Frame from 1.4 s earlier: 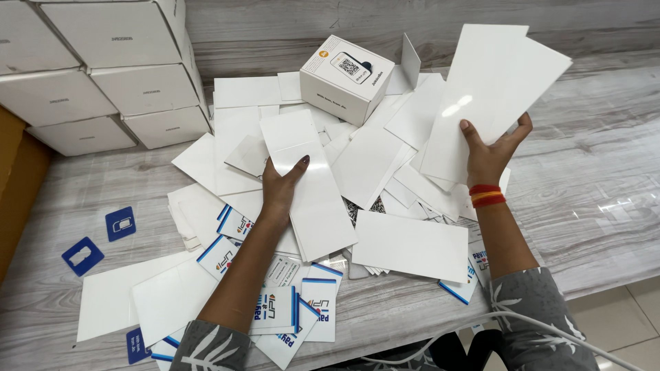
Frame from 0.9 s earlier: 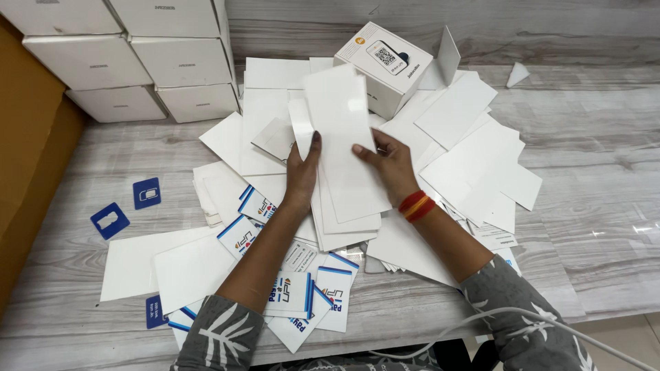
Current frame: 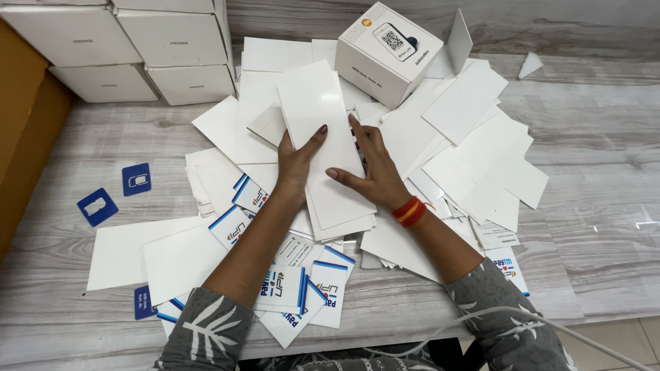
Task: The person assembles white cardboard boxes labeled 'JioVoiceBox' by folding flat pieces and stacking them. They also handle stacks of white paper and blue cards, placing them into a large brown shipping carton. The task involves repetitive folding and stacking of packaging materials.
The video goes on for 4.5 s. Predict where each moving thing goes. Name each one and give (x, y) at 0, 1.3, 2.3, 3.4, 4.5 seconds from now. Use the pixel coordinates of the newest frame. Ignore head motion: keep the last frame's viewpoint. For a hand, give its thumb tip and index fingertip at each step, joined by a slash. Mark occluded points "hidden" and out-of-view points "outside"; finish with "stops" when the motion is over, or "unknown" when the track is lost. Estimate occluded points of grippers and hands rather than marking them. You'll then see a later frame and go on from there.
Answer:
stack of white cardboard sheets: (325, 151) (310, 151) (312, 167) (310, 148) (375, 154)
white cardboard sheet: hidden (382, 155) (354, 113) (317, 144) hidden
left hand: (324, 129)/(315, 121) (315, 140)/(308, 128) (292, 119)/(294, 118) (296, 123)/(293, 121) (368, 169)/(362, 135)
right hand: (328, 176)/(352, 114) (367, 194)/(376, 140) (424, 128)/(429, 107) (431, 108)/(434, 101) (342, 186)/(386, 116)

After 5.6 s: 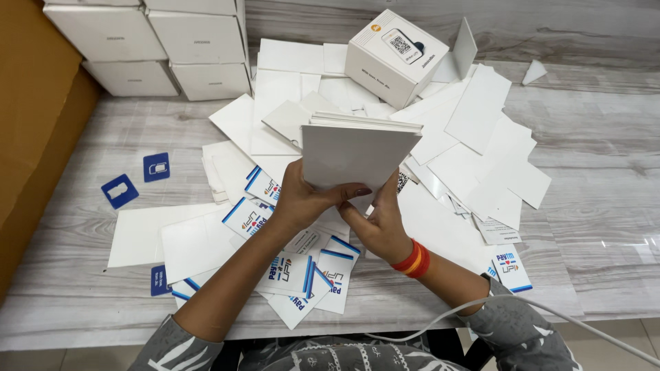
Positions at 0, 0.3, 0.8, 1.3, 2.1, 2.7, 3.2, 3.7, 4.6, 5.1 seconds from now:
stack of white cardboard sheets: (358, 153) (360, 171) (71, 83) outside outside outside hidden hidden hidden hidden
large brown shipping carton: (39, 139) (39, 139) (39, 139) outside outside outside outside outside stops
stack of white cardboard sheets: hidden hidden hidden hidden hidden hidden hidden (368, 190) (378, 105) (406, 64)
left hand: (361, 188)/(356, 169) (345, 199)/(340, 175) (13, 189)/outside outside outside outside outside (326, 104)/(294, 69) (357, 106)/(295, 49) (413, 154)/(340, 59)
right hand: (346, 205)/(371, 156) (335, 217)/(344, 177) (235, 139)/(225, 113) outside outside (7, 116)/outside (366, 140)/(367, 124) (323, 172)/(348, 139) (406, 61)/(407, 54) (443, 31)/(444, 31)

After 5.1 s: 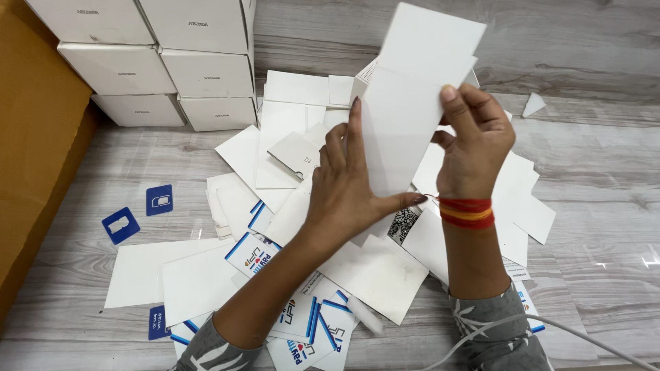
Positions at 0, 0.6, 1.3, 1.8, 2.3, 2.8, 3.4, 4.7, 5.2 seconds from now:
stack of white cardboard sheets: (410, 115) (285, 133) (200, 240) (212, 256) (227, 268) (210, 273) (239, 279) (251, 252) (258, 266)
white cardboard sheet: hidden hidden (334, 242) (351, 248) (256, 267) (210, 271) hidden hidden hidden
white cardboard sheet: hidden hidden hidden hidden (339, 249) (340, 242) (261, 272) hidden hidden
left hand: (417, 201)/(348, 108) (265, 132)/(318, 88) (150, 234)/(223, 193) (197, 245)/(244, 220) (214, 255)/(253, 230) (204, 267)/(240, 236) (208, 266)/(257, 235) (214, 265)/(289, 223) (207, 261)/(276, 222)
right hand: (447, 91)/(448, 90) (312, 278)/(347, 157) (349, 284)/(362, 233) (374, 268)/(394, 237) (304, 307)/(309, 286) (353, 292)/(390, 238) (300, 304)/(299, 285) (338, 303)/(340, 293) (330, 343)/(340, 323)

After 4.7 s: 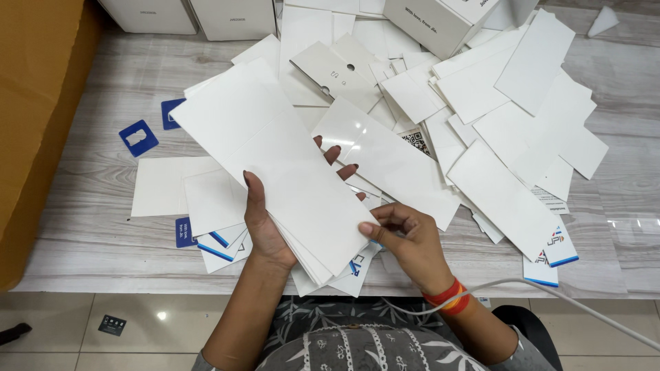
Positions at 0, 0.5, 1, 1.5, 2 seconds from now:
stack of white cardboard sheets: (276, 173) (284, 185) (261, 142) (208, 137) (265, 184)
glossy white cardboard sheet: (387, 163) (387, 163) (387, 163) (378, 159) (392, 128)
left hand: (243, 177)/(317, 142) (235, 175)/(303, 140) (306, 205)/(318, 134) (252, 160)/(263, 124) (262, 168)/(254, 157)
right hand: (366, 226)/(367, 218) (361, 261)/(372, 242) (323, 269)/(353, 244) (397, 211)/(420, 145) (397, 143)/(390, 132)

